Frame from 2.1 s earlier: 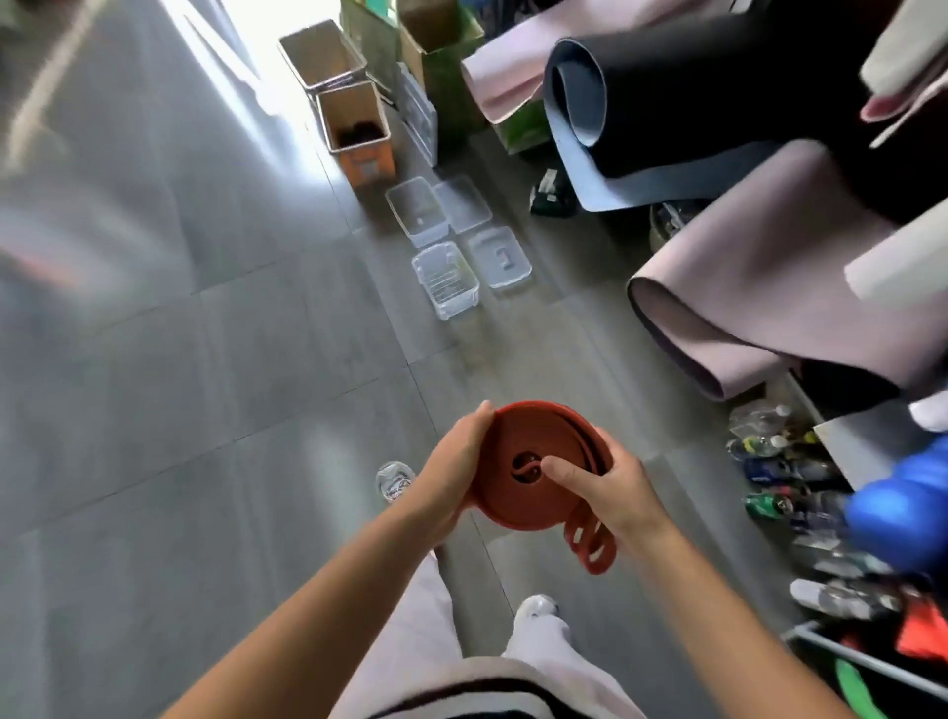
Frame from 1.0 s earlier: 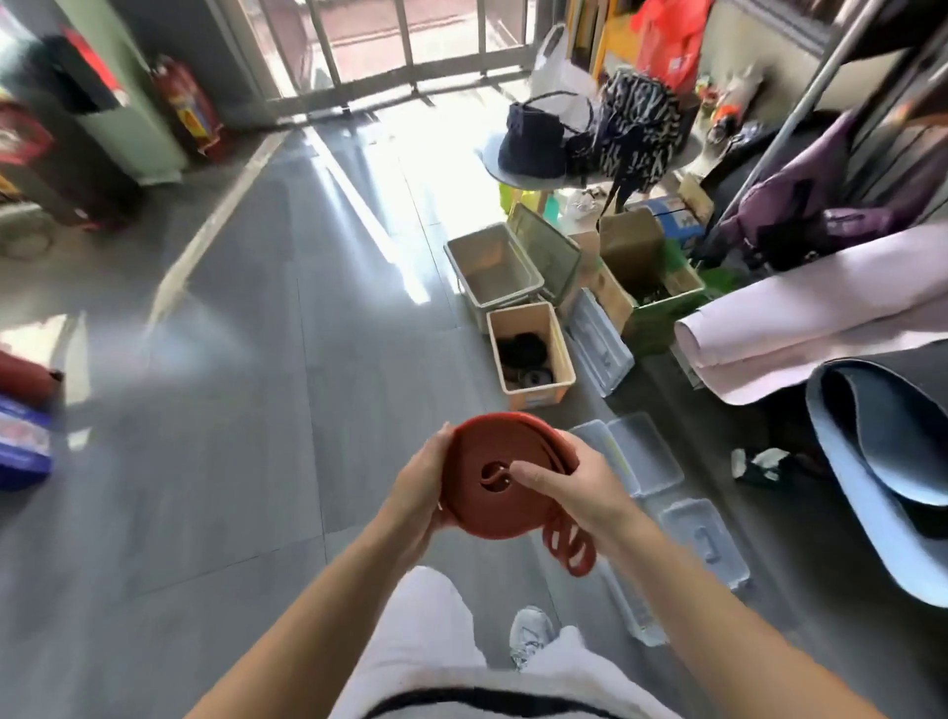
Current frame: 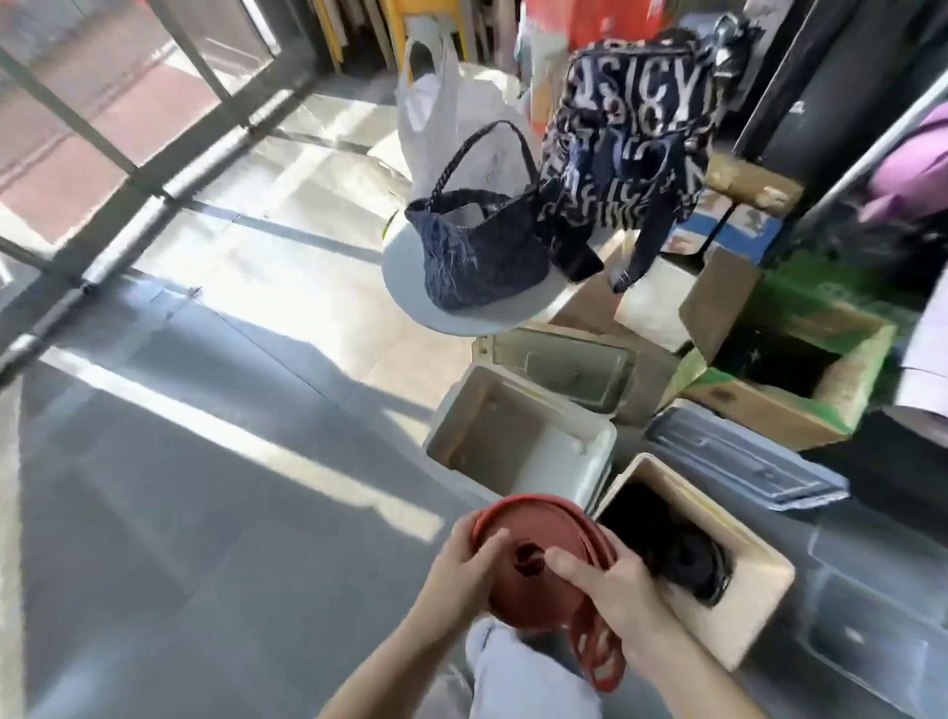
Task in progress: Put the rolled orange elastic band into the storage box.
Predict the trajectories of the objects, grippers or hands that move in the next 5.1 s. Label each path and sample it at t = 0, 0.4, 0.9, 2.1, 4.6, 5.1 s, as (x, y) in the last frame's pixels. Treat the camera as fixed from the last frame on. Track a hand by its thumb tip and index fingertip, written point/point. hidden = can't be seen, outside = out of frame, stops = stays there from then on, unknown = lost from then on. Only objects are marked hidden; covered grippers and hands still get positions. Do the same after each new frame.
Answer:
rolled red-orange elastic band: (533, 562) (499, 443) (499, 422) (534, 445) (522, 484) (522, 484)
left hand: (515, 527)/(509, 520) (494, 427)/(485, 420) (491, 421)/(478, 412) (522, 438)/(516, 433) unknown
right hand: (536, 576)/(553, 538) (501, 439)/(513, 436) (497, 418)/(521, 423) (528, 434)/(533, 431) (488, 457)/(499, 452) (513, 431)/(521, 421)

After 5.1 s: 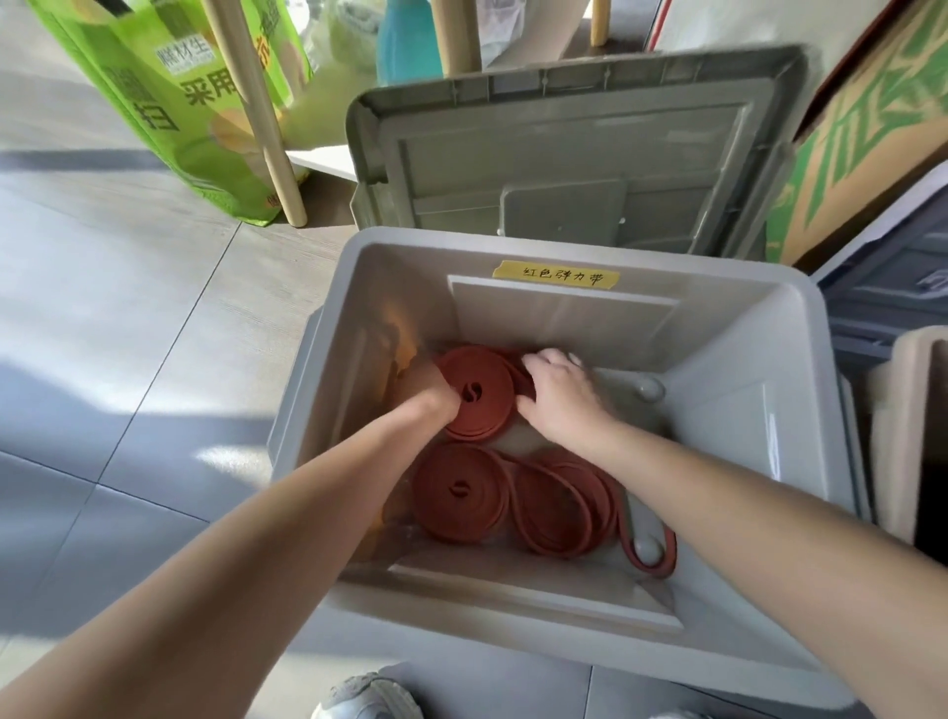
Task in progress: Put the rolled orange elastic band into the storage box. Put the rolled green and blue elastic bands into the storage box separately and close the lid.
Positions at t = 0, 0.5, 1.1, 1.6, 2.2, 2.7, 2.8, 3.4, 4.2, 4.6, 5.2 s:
rolled bright orange elastic band: (472, 393) (489, 402) (560, 411) (612, 408) (612, 411) (613, 408) (622, 411) (622, 411) (622, 411) hidden hidden
left hand: (446, 384)/(421, 364) (467, 379)/(456, 380) (559, 385)/(539, 396) (586, 473)/(589, 411) (570, 452)/(588, 409) (570, 466)/(581, 411) (546, 459)/(548, 413) unknown
right hand: (514, 397)/(522, 372) (522, 402)/(511, 353) (569, 386)/(577, 397) (627, 402)/(668, 407) (643, 424)/(694, 374) (625, 426)/(672, 358) (612, 445)/(651, 369) unknown

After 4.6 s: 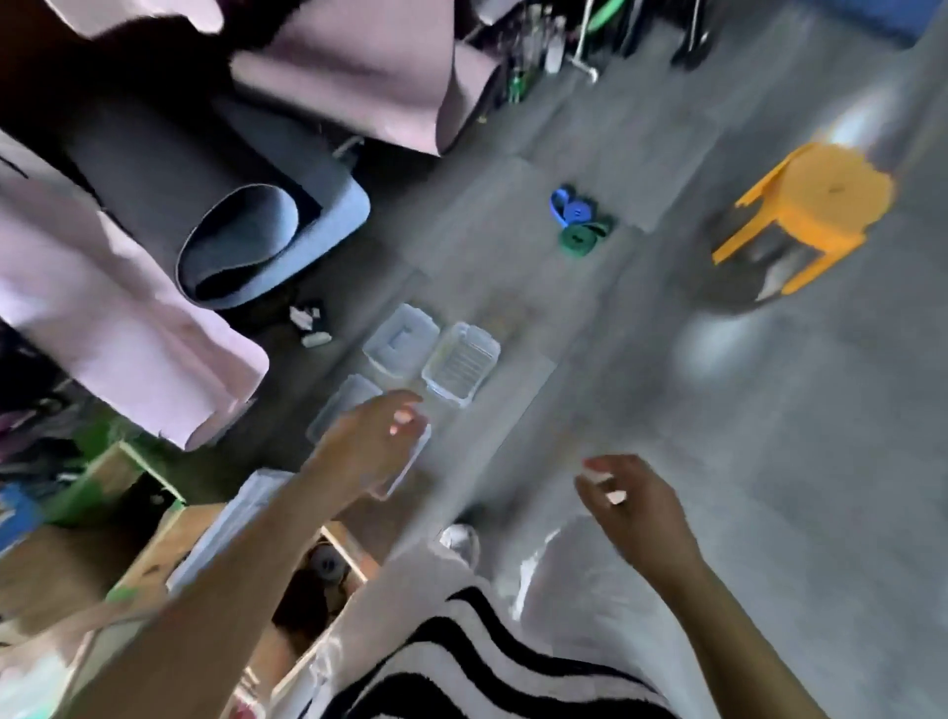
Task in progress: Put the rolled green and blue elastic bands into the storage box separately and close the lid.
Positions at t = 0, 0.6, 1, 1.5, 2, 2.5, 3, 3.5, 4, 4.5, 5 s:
rolled green elastic band: (579, 239) (579, 239) (579, 239) (579, 239) (575, 243) (577, 247) (598, 198) (658, 151) (663, 350) (480, 430) (423, 432)
rolled blue elastic band: (576, 212) (576, 212) (576, 212) (576, 212) (576, 212) (578, 212) (612, 166) (643, 91) (648, 263) (482, 357) (449, 383)
left hand: (428, 418)/(424, 403) (598, 210)/(587, 213) (607, 62)/(594, 72) (598, 171)/(581, 182) (571, 237)/(556, 254) (573, 237)/(558, 253) (602, 188)/(582, 205) (664, 139)/(646, 171) (666, 353)/(649, 373) (484, 434)/(458, 446) (426, 436)/(403, 440)
right hand: (577, 482)/(579, 466) (700, 87)/(695, 89) (691, 47)/(687, 50) (627, 119)/(618, 120) (573, 211)/(546, 214) (580, 215)/(567, 211) (616, 168)/(603, 167) (646, 98)/(623, 98) (649, 263)/(627, 261) (490, 357)/(473, 346) (456, 384)/(449, 373)

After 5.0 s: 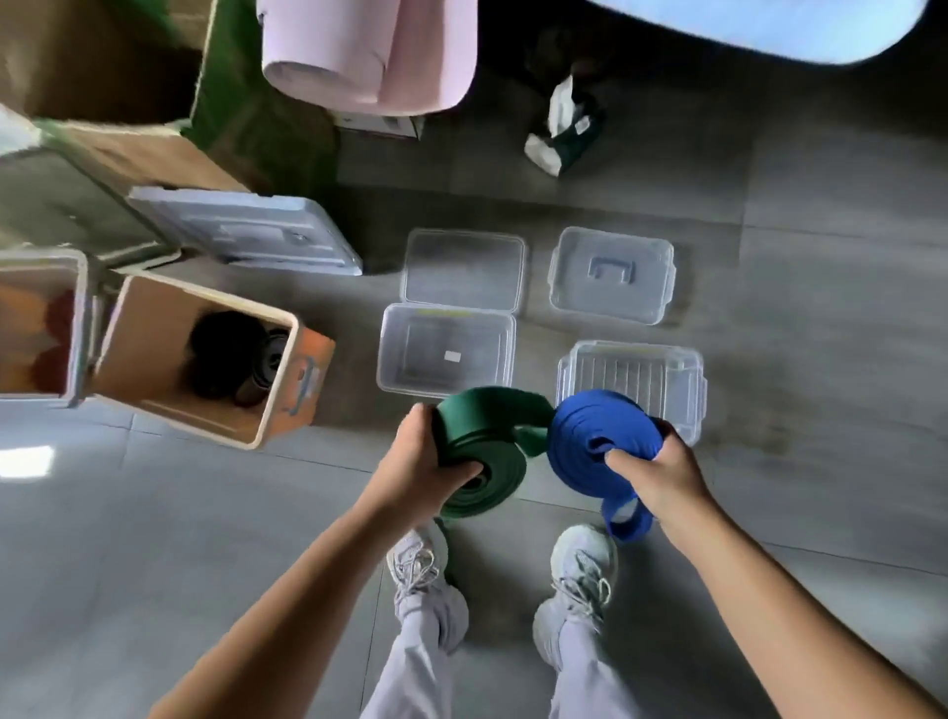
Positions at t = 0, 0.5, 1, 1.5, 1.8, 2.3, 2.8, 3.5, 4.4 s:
rolled green elastic band: (480, 454) (498, 437) (538, 420) (519, 437) (501, 429) (440, 388) (441, 362) stops
rolled blue elastic band: (601, 443) (607, 423) (622, 381) (614, 387) (599, 391) stops
plain clear plastic lid: (464, 270) (464, 270) (464, 270) (464, 270) (464, 270) (464, 270) (464, 270) (464, 270) (445, 256)
left hand: (475, 461)/(445, 423) (497, 442)/(482, 411) (527, 431)/(530, 381) (515, 462)/(508, 408) (498, 433)/(493, 393) (440, 376)/(444, 375) (419, 359)/(415, 363) (414, 296)/(421, 292) (380, 255)/(385, 263)
right hand: (606, 453)/(620, 424) (613, 428)/(614, 413) (628, 383)/(634, 382) (613, 387)/(640, 369) (520, 416)/(515, 377) (446, 376)/(455, 360) (454, 355)/(483, 335) (488, 296)/(490, 285) (498, 274)/(503, 260)

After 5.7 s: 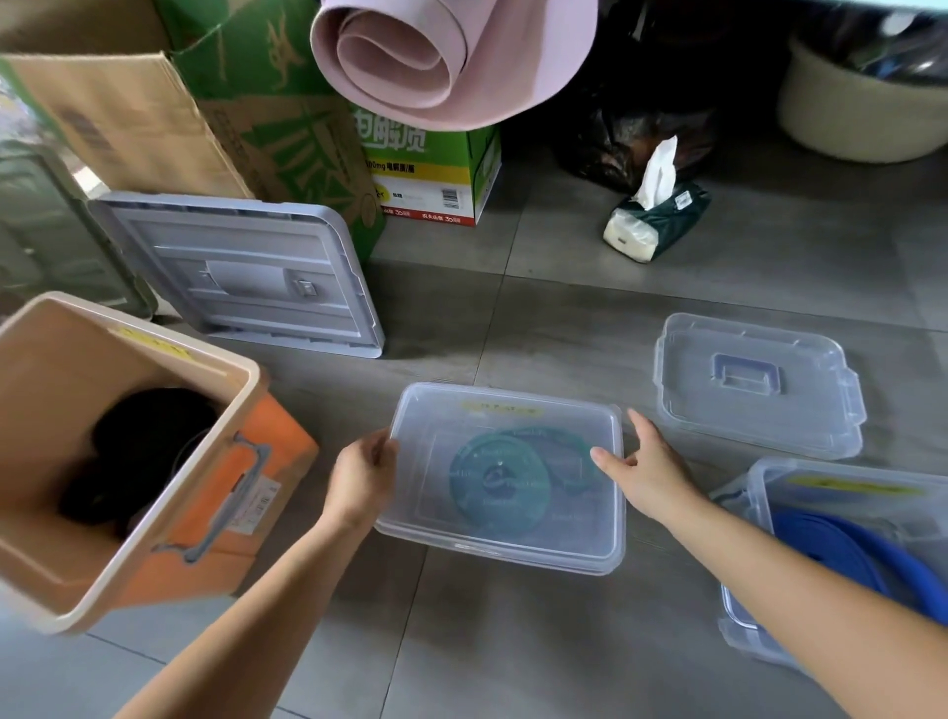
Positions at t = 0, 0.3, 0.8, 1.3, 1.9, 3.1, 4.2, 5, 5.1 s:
plain clear plastic lid: (504, 471) (502, 475) (504, 476) (508, 474) (573, 487) stops
clear lid with handle: (758, 383) (758, 383) (758, 383) (758, 383) (758, 383) (928, 400) (806, 548) (752, 510) (752, 509)
left hand: (388, 441)/(392, 464) (385, 448)/(402, 462) (389, 453)/(381, 477) (477, 470)/(446, 417) (632, 459)/(607, 415) (888, 278)/(944, 306) (813, 520)/(732, 548) (741, 478)/(692, 428) (744, 479)/(693, 427)
right hand: (590, 447)/(624, 416) (582, 464)/(610, 477) (586, 478)/(618, 509) (565, 475)/(613, 446) (694, 387)/(708, 368) outside outside outside outside

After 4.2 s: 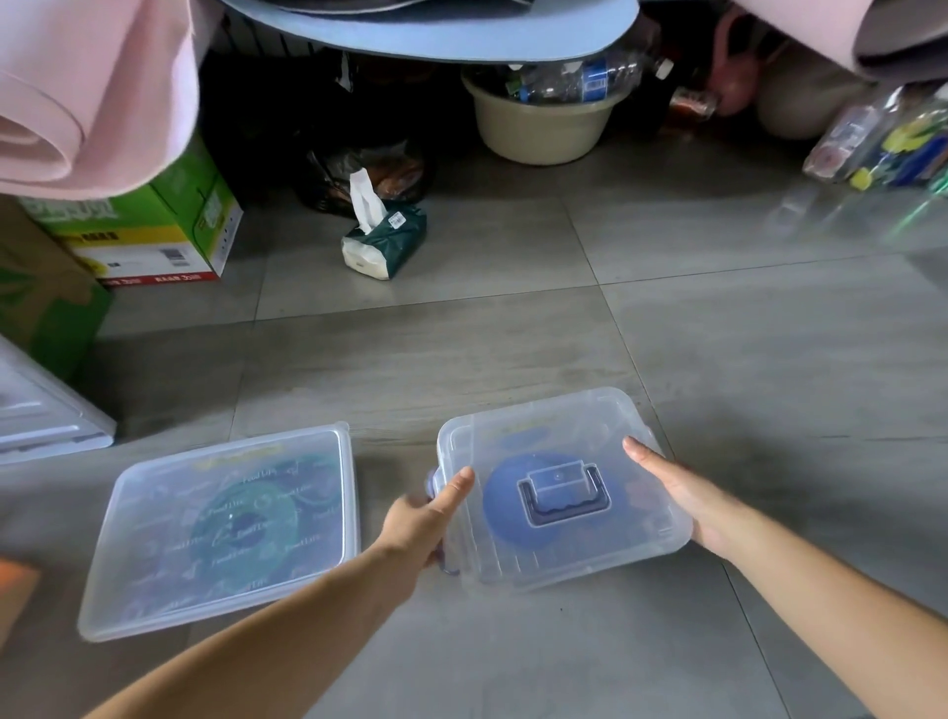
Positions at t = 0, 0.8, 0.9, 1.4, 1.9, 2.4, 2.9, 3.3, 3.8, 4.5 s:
plain clear plastic lid: (222, 528) (222, 528) (222, 528) (222, 528) (204, 524) outside stops
clear lid with handle: (560, 482) (528, 465) (529, 464) (560, 444) stops
blue-grey storage box lid: (44, 403) (44, 403) (44, 403) (44, 403) (44, 403) (44, 403) outside outside outside outside
orange storage box: (15, 593) (15, 593) (15, 593) (15, 593) (15, 593) (15, 593) outside outside outside outside
plain clear plastic box: (225, 538) (225, 538) (225, 538) (225, 538) (222, 534) outside stops
left hand: (480, 466)/(457, 510) (441, 449)/(407, 419) (443, 449)/(407, 418) (374, 515)/(349, 475) (167, 598)/(124, 568) outside outside outside outside outside
right hand: (616, 439)/(617, 466) (597, 435)/(618, 411) (596, 435)/(617, 412) (393, 440)/(408, 394) (288, 564)/(317, 467) outside outside outside outside outside

